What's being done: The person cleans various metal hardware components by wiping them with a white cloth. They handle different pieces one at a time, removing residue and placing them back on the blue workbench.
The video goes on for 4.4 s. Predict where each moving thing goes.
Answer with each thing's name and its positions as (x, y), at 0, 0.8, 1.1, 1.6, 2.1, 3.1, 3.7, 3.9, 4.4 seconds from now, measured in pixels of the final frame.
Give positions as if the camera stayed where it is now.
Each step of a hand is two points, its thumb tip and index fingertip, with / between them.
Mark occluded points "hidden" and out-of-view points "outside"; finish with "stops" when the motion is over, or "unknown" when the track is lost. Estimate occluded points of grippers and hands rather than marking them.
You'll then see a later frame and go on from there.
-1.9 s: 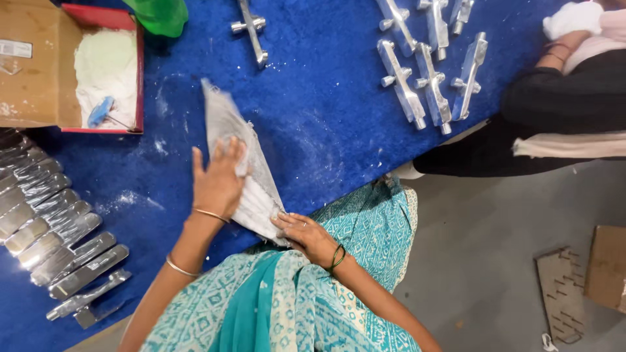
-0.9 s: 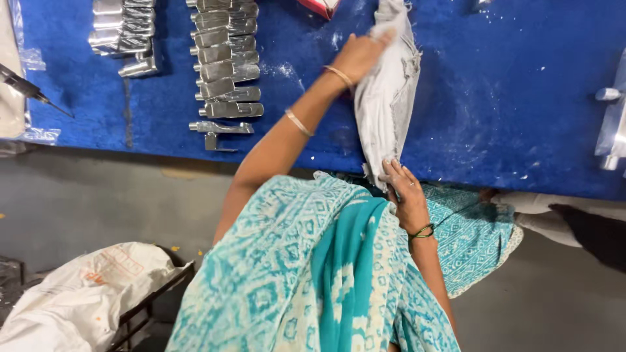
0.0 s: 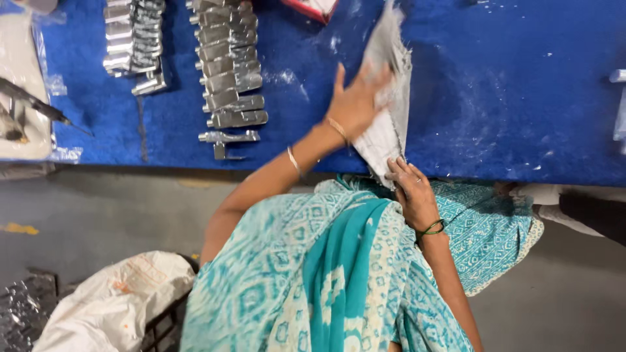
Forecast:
white cloth: (386, 103) (372, 108) (360, 87) (376, 50) (369, 52) (375, 37) (459, 39) (485, 78) (488, 82)
long chrome faucet body: outside outside outside outside outside (495, 16) (506, 92) (511, 135) (518, 147)
left hand: (385, 108)/(388, 78) (346, 85)/(361, 62) (363, 67)/(377, 59) (388, 46)/(382, 35) (393, 43)/(378, 36) (392, 28)/(381, 19) (459, 75)/(468, 54) (484, 118)/(497, 89) (477, 118)/(498, 94)
right hand: (396, 186)/(387, 176) (402, 184)/(393, 168) (425, 179)/(422, 166) (510, 117)/(511, 107) (459, 11)/(481, 5) (521, 81)/(545, 69) (476, 146)/(490, 154) (471, 149)/(486, 156) (465, 158)/(481, 164)

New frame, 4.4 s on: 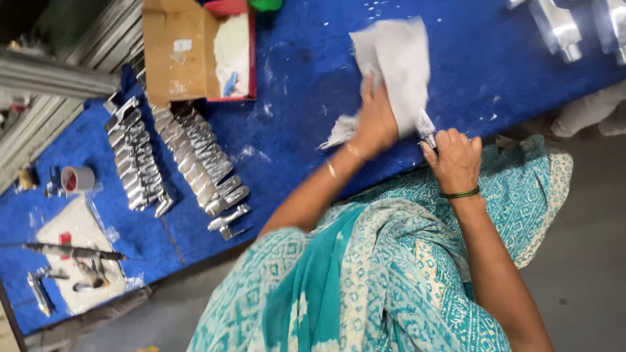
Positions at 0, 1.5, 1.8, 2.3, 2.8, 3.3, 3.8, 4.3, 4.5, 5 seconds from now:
white cloth: (396, 73) (415, 88) (399, 55) (381, 35) (320, 69) (392, 40) (406, 60) (401, 65) (382, 65) (321, 46)
long chrome faucet body: (424, 127) hidden (423, 116) (416, 83) (409, 77) (405, 104) (407, 133) (409, 134) (395, 131) (392, 100)
left hand: (408, 106)/(412, 78) (418, 114)/(420, 77) (414, 101)/(410, 66) (386, 41)/(377, 10) (317, 68)/(329, 58) (395, 52)/(400, 43) (404, 75)/(408, 57) (406, 77)/(408, 61) (391, 71)/(391, 58) (331, 38)/(331, 33)
right hand: (422, 144)/(438, 143) (423, 145)/(439, 143) (422, 143)/(437, 141) (433, 131)/(447, 137) (450, 110)/(435, 128) (425, 152)/(432, 154) (404, 182)/(400, 186) (406, 189)/(401, 189) (413, 185)/(404, 194) (429, 154)/(425, 164)

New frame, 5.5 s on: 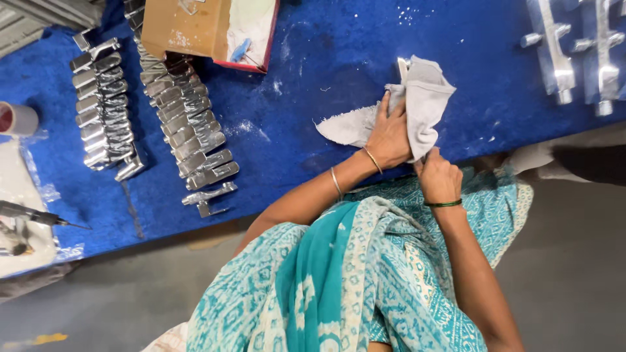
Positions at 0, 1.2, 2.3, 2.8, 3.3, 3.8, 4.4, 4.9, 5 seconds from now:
white cloth: (419, 106) (412, 77) (447, 123) (465, 154) (472, 171) (468, 169) (467, 161) (457, 195) (456, 197)
long chrome faucet body: (404, 70) (413, 133) (502, 61) (547, 108) (556, 156) (557, 166) (578, 157) (572, 168) (571, 167)
left hand: (426, 134)/(426, 100) (415, 109)/(417, 76) (456, 102)/(471, 94) (488, 145)/(491, 142) (487, 169)/(494, 177) (481, 172)/(488, 180) (476, 168)/(486, 172) (483, 186)/(492, 193) (469, 184)/(479, 192)
right hand: (416, 155)/(433, 158) (409, 159)/(425, 162) (486, 140)/(472, 153) outside/(597, 81) outside outside outside outside outside

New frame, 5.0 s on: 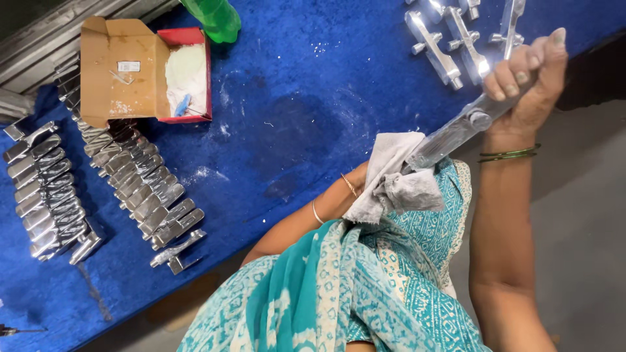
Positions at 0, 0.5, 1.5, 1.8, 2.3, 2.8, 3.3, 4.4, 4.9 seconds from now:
white cloth: (396, 178) (393, 160) (401, 140) (402, 168) (404, 163) (409, 133) (378, 150) (355, 139) (361, 122)
long chrome faucet body: (468, 125) (461, 115) (463, 102) (474, 114) (451, 101) (460, 107) (476, 137) (390, 190) (402, 190)
left hand: (402, 164)/(413, 169) (415, 159)/(414, 156) (420, 145)/(421, 135) (416, 150)/(420, 139) (422, 152)/(426, 135) (412, 139)/(415, 127) (382, 136)/(382, 132) (374, 138)/(370, 146) (384, 127)/(379, 130)
right hand: (577, 38)/(536, 69) (502, 62)/(489, 67) (497, 63)/(507, 60) (521, 67)/(509, 77) (473, 101)/(468, 79) (503, 93)/(475, 85) (450, 112)/(453, 103) (354, 185)/(352, 168) (361, 174)/(362, 163)

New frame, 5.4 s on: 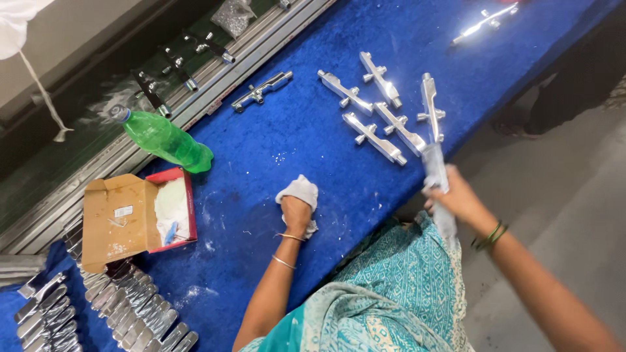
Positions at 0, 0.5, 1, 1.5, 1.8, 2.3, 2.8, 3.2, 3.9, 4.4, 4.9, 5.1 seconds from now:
white cloth: (299, 196) (299, 199) (295, 194) (297, 195) (263, 170) (218, 100) (229, 145) (253, 228) (274, 204) (324, 210) (322, 207) (302, 181)
long chrome faucet body: (439, 192) (451, 85) (443, 95) stops
long chrome faucet body: (261, 91) (261, 91) (261, 91) (261, 91) (261, 91) (250, 81) (253, 119) (287, 212) (321, 222) (342, 245) (340, 242) (325, 217)
left hand: (313, 186)/(309, 190) (311, 188)/(310, 195) (307, 185)/(306, 192) (305, 189)/(305, 191) (263, 161)/(263, 161) (230, 98)/(223, 95) (246, 140)/(244, 142) (265, 222)/(265, 224) (295, 204)/(294, 192) (339, 225)/(337, 201) (335, 218)/(332, 196) (319, 195)/(316, 172)
right hand: (426, 188)/(434, 172) (454, 101)/(456, 90) (435, 103)/(436, 91) (344, 195)/(345, 177) (346, 196)/(352, 180) (337, 198)/(343, 184) (337, 198)/(342, 185) (343, 188)/(344, 180) (328, 250)/(337, 243) (342, 251)/(356, 250) (339, 250)/(350, 250) (338, 250)/(349, 250)

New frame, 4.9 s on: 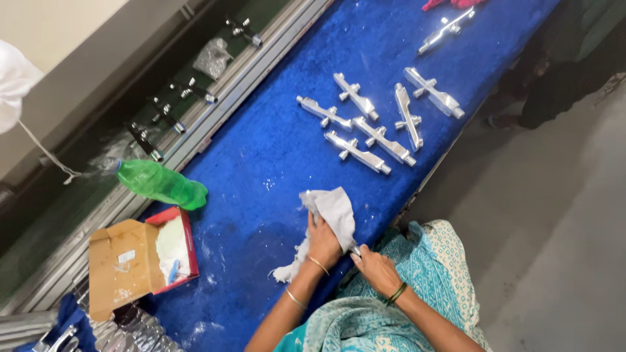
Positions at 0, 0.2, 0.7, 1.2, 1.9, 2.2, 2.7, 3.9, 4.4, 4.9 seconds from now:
white cloth: (331, 215) (309, 191) (315, 193) (314, 192) (322, 192) (335, 201) (348, 214) (338, 209) (350, 215) (343, 206)
long chrome faucet body: (352, 247) (334, 223) (336, 226) (338, 228) (346, 230) (353, 239) (319, 193) (356, 250) (321, 196) (363, 250)
left hand: (345, 224)/(340, 203) (327, 203)/(321, 182) (332, 206)/(327, 184) (333, 205)/(327, 183) (338, 209)/(335, 189) (347, 217)/(343, 194) (357, 230)/(355, 208) (349, 220)/(345, 198) (358, 233)/(355, 212) (357, 223)/(350, 201)

